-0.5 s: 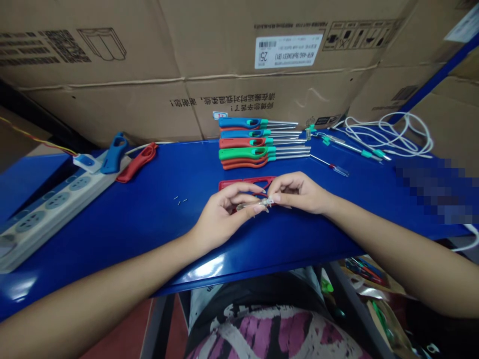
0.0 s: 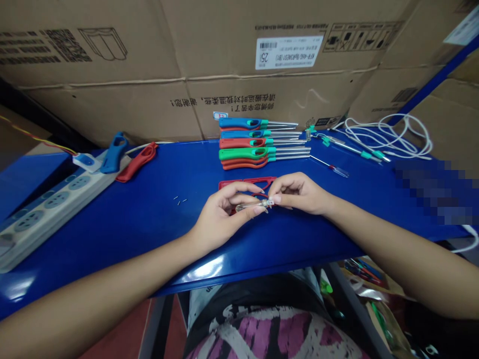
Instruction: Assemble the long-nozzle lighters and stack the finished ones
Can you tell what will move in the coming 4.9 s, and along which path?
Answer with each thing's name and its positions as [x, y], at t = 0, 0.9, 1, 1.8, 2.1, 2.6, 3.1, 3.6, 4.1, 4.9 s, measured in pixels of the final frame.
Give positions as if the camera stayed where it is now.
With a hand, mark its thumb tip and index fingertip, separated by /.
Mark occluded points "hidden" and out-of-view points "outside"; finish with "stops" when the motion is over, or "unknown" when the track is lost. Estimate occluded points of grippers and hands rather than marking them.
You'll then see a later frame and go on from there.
right hand: [271, 201]/[271, 203] [271, 200]/[271, 202] [271, 201]/[272, 204] [273, 203]/[274, 205] [274, 205]/[274, 208] [277, 210]/[276, 212] [275, 209]/[276, 212] [276, 208]/[277, 212] [272, 206]/[274, 209] [270, 196]/[270, 203]

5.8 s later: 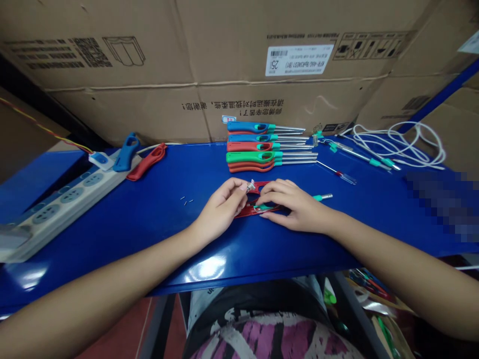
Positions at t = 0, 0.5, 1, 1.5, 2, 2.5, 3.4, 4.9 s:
small clear gas tank: [246, 189] [247, 195] stops
left hand: [254, 184]/[250, 193] [257, 189]/[256, 199] [256, 193]/[255, 196] [256, 196]/[255, 198] [257, 198]/[256, 200] [257, 198]/[257, 200] [258, 199]/[257, 200] [257, 195]/[256, 198]
right hand: [265, 215]/[258, 210] [266, 202]/[264, 197] [268, 196]/[266, 200] [268, 196]/[268, 202] [268, 198]/[268, 203] [268, 198]/[268, 203] [266, 196]/[268, 202] [265, 193]/[265, 198]

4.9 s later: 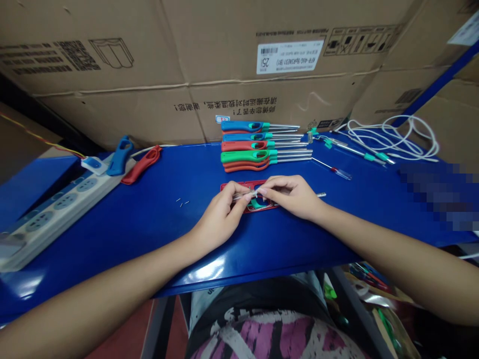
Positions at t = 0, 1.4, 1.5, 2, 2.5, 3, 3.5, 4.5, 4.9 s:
small clear gas tank: [244, 195] [240, 209] [241, 209] [242, 209] [241, 210] [240, 211] [240, 211] [243, 209] hidden
left hand: [251, 194]/[251, 197] [246, 213]/[243, 209] [244, 210]/[245, 210] [242, 212]/[247, 210] [239, 214]/[242, 213] [239, 215]/[240, 216] [239, 215]/[243, 214] [243, 210]/[243, 205] [251, 218]/[262, 212]
right hand: [259, 192]/[260, 197] [271, 176]/[270, 182] [271, 176]/[269, 181] [266, 203]/[255, 196] [266, 213]/[248, 207] [268, 216]/[249, 208] [268, 218]/[250, 209] [265, 207]/[258, 205] [274, 206]/[260, 206]

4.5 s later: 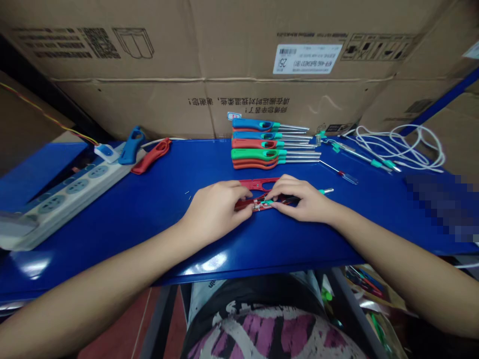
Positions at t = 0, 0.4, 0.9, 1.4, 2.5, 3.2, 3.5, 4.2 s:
red lighter cover shell: [255, 184] [255, 184] [255, 184] [255, 184] [266, 183] [262, 199] stops
left hand: [252, 206]/[251, 201] [259, 214]/[270, 210] [258, 211]/[271, 208] [257, 211]/[271, 207] [252, 194]/[261, 180] [250, 208]/[250, 204] stops
right hand: [273, 204]/[266, 202] [282, 204]/[269, 203] [285, 201]/[269, 197] [284, 202]/[270, 199] [284, 180]/[283, 179] [277, 205]/[269, 192] stops

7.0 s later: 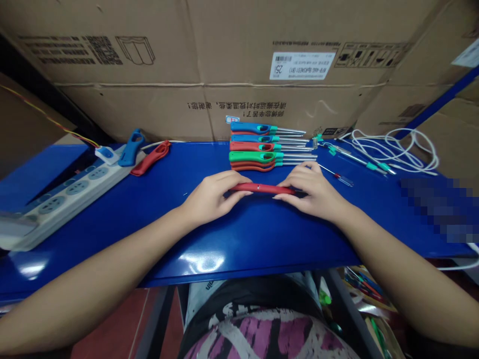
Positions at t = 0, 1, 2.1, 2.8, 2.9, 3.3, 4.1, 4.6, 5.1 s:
red lighter body with long nozzle: [262, 189] [262, 190] [262, 194] [260, 192] [261, 192] [263, 198] [254, 184] [254, 195] [254, 195]
red lighter cover shell: [259, 186] [256, 188] [257, 191] [257, 189] [257, 189] [259, 196] [250, 183] [250, 195] [250, 194]
left hand: [251, 195]/[253, 187] [256, 194]/[250, 189] [255, 203]/[255, 187] [253, 202]/[253, 191] [252, 202]/[254, 189] [256, 204]/[257, 197] [243, 191]/[246, 187] [259, 194]/[253, 206] [253, 201]/[255, 198]
right hand: [276, 200]/[279, 193] [276, 203]/[272, 184] [280, 197]/[282, 197] [280, 192]/[278, 189] [283, 190]/[280, 190] [272, 200]/[269, 192] [286, 183]/[285, 163] [282, 187]/[274, 187] [277, 194]/[273, 189]

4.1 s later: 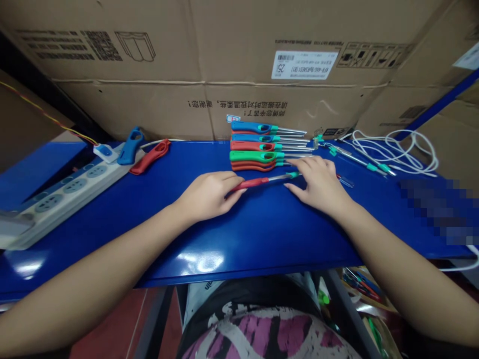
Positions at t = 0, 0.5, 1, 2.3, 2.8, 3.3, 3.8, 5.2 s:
red lighter body with long nozzle: [254, 183] [255, 195] [255, 195] [269, 201] [278, 206] [266, 210] [264, 211] [285, 206]
red lighter cover shell: [251, 182] [251, 195] [251, 194] [264, 200] [272, 205] [263, 211] [261, 211] [279, 204]
small screwdriver with clear and red handle: [339, 178] [339, 178] [339, 178] [344, 176] [289, 154] [201, 178] [205, 174] [278, 162]
tiny silver screw: hidden hidden hidden [192, 196] [192, 196] [192, 196] [192, 193] [255, 196]
left hand: [244, 191]/[247, 187] [260, 194]/[254, 206] [253, 201]/[255, 198] [247, 210]/[251, 198] [260, 219]/[265, 200] [258, 220]/[269, 207] [259, 220]/[270, 208] [258, 198]/[257, 199]
right hand: [286, 183]/[286, 163] [283, 187]/[275, 187] [278, 194]/[274, 189] [347, 179]/[351, 181] [296, 148]/[295, 148] [216, 172]/[216, 173] [222, 167]/[221, 169] [284, 143]/[273, 151]

